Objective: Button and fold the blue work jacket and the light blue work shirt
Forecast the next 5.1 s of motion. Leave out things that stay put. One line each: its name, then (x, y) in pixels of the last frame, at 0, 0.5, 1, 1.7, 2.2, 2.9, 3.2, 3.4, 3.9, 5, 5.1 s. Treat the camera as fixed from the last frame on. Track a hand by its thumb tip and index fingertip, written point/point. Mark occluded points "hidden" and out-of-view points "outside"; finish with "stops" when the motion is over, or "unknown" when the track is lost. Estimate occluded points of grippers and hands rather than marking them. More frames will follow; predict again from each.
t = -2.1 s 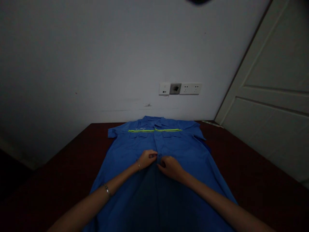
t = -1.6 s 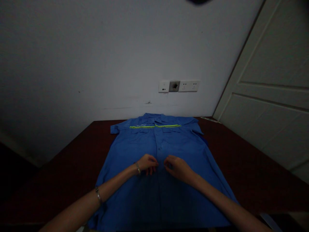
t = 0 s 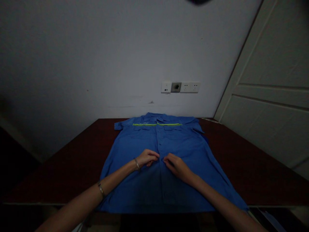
left hand: (159, 159)/(159, 159) (160, 161)/(162, 163) (161, 157)/(160, 161) (163, 154)/(157, 158) (159, 159)/(162, 159) (160, 159)/(163, 160) (160, 159)/(163, 160) (160, 160)/(163, 160) (162, 160)/(163, 161) (173, 181)/(163, 181) (171, 177)/(161, 178)
right hand: (166, 162)/(163, 163) (166, 160)/(164, 163) (166, 159)/(163, 160) (166, 161)/(164, 161) (166, 159)/(164, 160) (163, 158)/(164, 158) (164, 159)/(165, 161) (166, 160)/(165, 161) (166, 160)/(166, 161) (168, 153)/(168, 154) (169, 155)/(169, 156)

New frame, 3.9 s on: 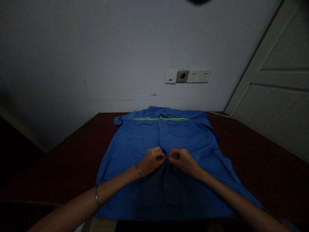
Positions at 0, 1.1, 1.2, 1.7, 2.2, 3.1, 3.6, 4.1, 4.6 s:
light blue work shirt with reflective stripe: (162, 142) (164, 146) (164, 147) (164, 152) stops
left hand: (165, 159)/(166, 160) (177, 185)/(165, 185) (175, 181)/(163, 181) (169, 184)/(163, 180) (171, 176)/(162, 179) (168, 172)/(161, 177) (164, 184)/(166, 184) (167, 183)/(171, 182) (168, 180)/(172, 177)
right hand: (170, 159)/(169, 161) (172, 152)/(171, 154) (173, 155)/(172, 155) (176, 186)/(171, 182) (172, 188)/(168, 183) (172, 187)/(166, 181) (175, 186)/(169, 184) (172, 185)/(169, 178) (171, 181)/(171, 174)

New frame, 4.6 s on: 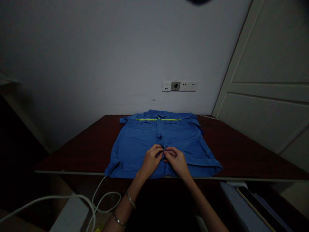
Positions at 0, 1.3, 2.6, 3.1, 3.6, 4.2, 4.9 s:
left hand: (163, 153)/(166, 152) (162, 155)/(164, 154) (144, 106)/(146, 107) (139, 120)/(137, 122) (141, 122)/(137, 123) (143, 121)/(138, 122) (141, 120)/(137, 120)
right hand: (164, 152)/(165, 150) (165, 153)/(165, 152) (161, 165)/(166, 161) (151, 121)/(150, 123) unknown

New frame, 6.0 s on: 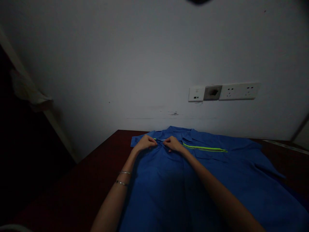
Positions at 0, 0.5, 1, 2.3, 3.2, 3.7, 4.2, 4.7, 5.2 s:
left hand: (156, 144)/(157, 145) (160, 145)/(162, 146) (161, 145)/(161, 145) (161, 148)/(162, 150) (181, 139)/(181, 141) (202, 153)/(197, 152) (198, 152)/(192, 152) (197, 152)/(194, 153) (199, 148)/(197, 149)
right hand: (164, 144)/(166, 147) (164, 142)/(166, 146) (164, 142)/(166, 146) (165, 141)/(164, 142) (215, 147)/(214, 148) (211, 154)/(211, 155) (210, 155)/(211, 156) (212, 155)/(211, 154) (214, 152)/(213, 153)

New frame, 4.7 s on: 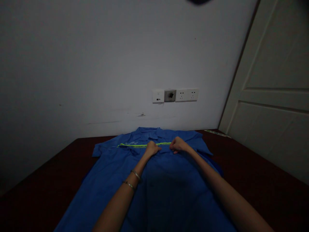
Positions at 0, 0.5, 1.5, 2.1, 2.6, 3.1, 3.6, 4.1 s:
left hand: (161, 149)/(158, 151) (162, 145)/(160, 147) (161, 139)/(160, 143) (163, 140)/(163, 144) (163, 145)/(164, 149) (162, 148)/(161, 152) (163, 149)/(161, 152) (164, 144)/(162, 147)
right hand: (171, 149)/(171, 149) (172, 147)/(172, 148) (169, 145)/(169, 147) (169, 143)/(171, 147) (168, 146)/(169, 147) (169, 149)/(169, 149) (171, 148)/(169, 149) (168, 150)/(168, 152)

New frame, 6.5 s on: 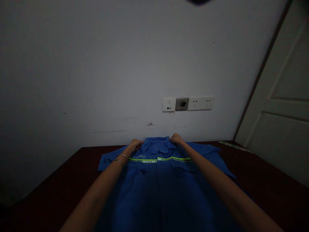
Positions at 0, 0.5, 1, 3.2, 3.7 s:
light blue work shirt with reflective stripe: (160, 188) (161, 191) (163, 200) hidden hidden
left hand: (144, 143)/(142, 145) (149, 144)/(144, 146) (136, 143)/(133, 140) unknown

